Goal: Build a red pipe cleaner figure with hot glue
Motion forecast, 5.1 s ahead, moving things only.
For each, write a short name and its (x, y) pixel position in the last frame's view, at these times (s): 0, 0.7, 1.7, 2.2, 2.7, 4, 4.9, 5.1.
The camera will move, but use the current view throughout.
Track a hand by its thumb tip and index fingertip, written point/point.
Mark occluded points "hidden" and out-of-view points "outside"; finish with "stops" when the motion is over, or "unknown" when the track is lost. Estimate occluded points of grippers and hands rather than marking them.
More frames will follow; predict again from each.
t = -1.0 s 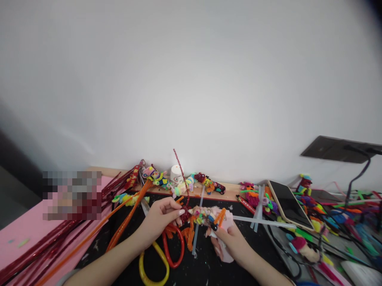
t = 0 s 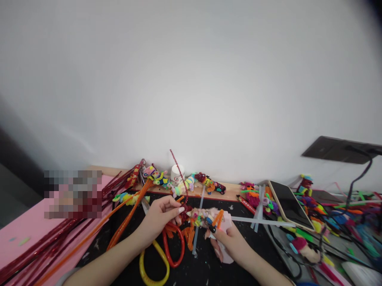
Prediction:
red pipe cleaner figure: (184, 212) (185, 213) (185, 213) (185, 209) (186, 211) (191, 223) stops
left hand: (184, 208)/(179, 209) (184, 208)/(179, 210) (184, 208)/(179, 210) (184, 208)/(178, 209) (183, 207)/(177, 209) (189, 225)/(183, 227) (191, 230)/(189, 232) (191, 227)/(188, 229)
right hand: (211, 227)/(210, 234) (213, 225)/(211, 232) (211, 226)/(210, 231) (207, 232)/(209, 239) (216, 229)/(212, 219) (211, 226)/(207, 228) (214, 226)/(207, 222) (215, 227)/(205, 223)

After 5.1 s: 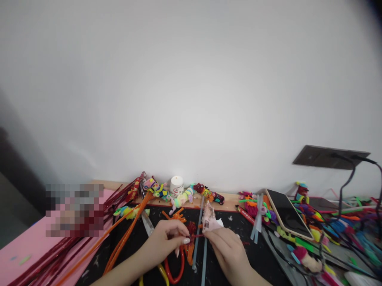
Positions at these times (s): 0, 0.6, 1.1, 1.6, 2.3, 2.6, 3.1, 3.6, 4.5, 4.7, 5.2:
right hand: (213, 238)/(204, 234) (211, 243)/(201, 238) (207, 250)/(198, 244) (206, 254)/(197, 251) (204, 256)/(194, 253) (203, 256)/(193, 253) stops

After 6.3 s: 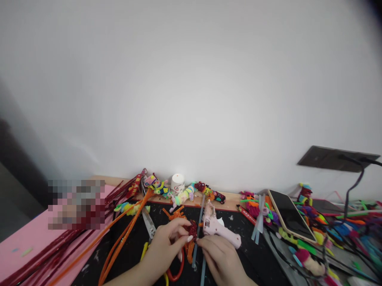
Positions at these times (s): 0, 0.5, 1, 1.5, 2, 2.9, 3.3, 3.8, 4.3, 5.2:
red pipe cleaner figure: (193, 234) (192, 234) (192, 236) (191, 238) (191, 240) (192, 244) (193, 241) (193, 243) (193, 246) (192, 249)
left hand: (190, 236)/(191, 228) (191, 239)/(193, 229) (192, 244)/(194, 234) (192, 247)/(195, 238) (193, 247)/(193, 241) (193, 253)/(195, 244) (193, 246)/(197, 238) (193, 249)/(195, 242) (193, 253)/(196, 244) (195, 263)/(193, 251)
right hand: (207, 247)/(196, 243) (209, 247)/(197, 242) (210, 247)/(198, 241) (210, 248)/(199, 243) (209, 248)/(199, 243) (204, 250)/(197, 248) (205, 249)/(196, 245) (204, 252)/(196, 248) (203, 256)/(195, 252) (204, 256)/(195, 252)

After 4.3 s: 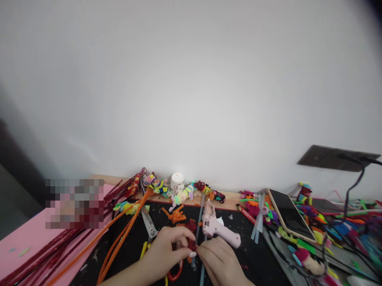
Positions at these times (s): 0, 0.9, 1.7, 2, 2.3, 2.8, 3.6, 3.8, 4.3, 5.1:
left hand: (193, 252)/(195, 243) (194, 263)/(193, 251) (194, 258)/(193, 248) (193, 258)/(191, 251) (193, 258)/(190, 249) (195, 257)/(189, 248) (193, 252)/(192, 246) (192, 251)/(192, 245) (193, 254)/(193, 247) (192, 249)/(193, 228)
right hand: (203, 255)/(195, 251) (203, 256)/(194, 252) (203, 256)/(195, 252) (203, 256)/(195, 252) (204, 253)/(195, 250) (205, 250)/(197, 246) (206, 251)/(198, 246) (208, 250)/(198, 246) (209, 246)/(199, 242) (209, 243)/(200, 238)

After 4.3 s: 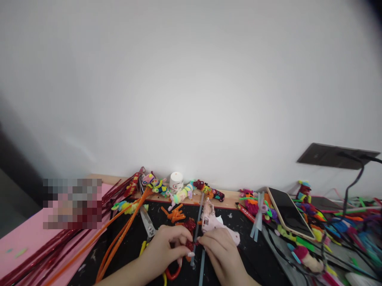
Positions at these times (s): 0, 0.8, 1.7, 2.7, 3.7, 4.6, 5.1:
red pipe cleaner figure: (190, 245) (192, 238) (192, 236) (192, 234) (191, 233) (190, 233) (187, 232)
left hand: (192, 253)/(192, 246) (191, 248)/(192, 227) (185, 231)/(193, 226) (185, 228)/(189, 219) (177, 212)/(173, 224) (184, 224)/(181, 234) (182, 217)/(182, 230)

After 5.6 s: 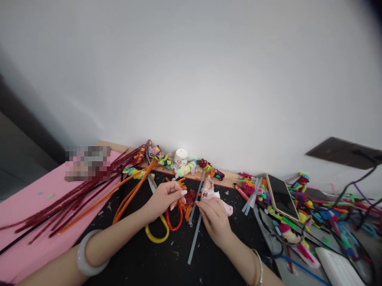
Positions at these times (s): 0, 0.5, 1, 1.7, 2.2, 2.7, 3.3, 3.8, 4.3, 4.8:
red pipe cleaner figure: (190, 199) (188, 198) (190, 199) (189, 195) (184, 184) stops
left hand: (188, 190)/(182, 197) (181, 182)/(177, 196) (187, 192)/(190, 191) (182, 195)/(182, 193) (176, 186)/(176, 181) stops
right hand: (202, 209)/(196, 204) (203, 207)/(197, 201) (203, 211)/(196, 207) (205, 216)/(205, 210) (196, 223)/(194, 220) (198, 221)/(194, 221) (200, 225)/(195, 229) (198, 225)/(186, 222) (192, 231)/(185, 223) (186, 235)/(179, 236)

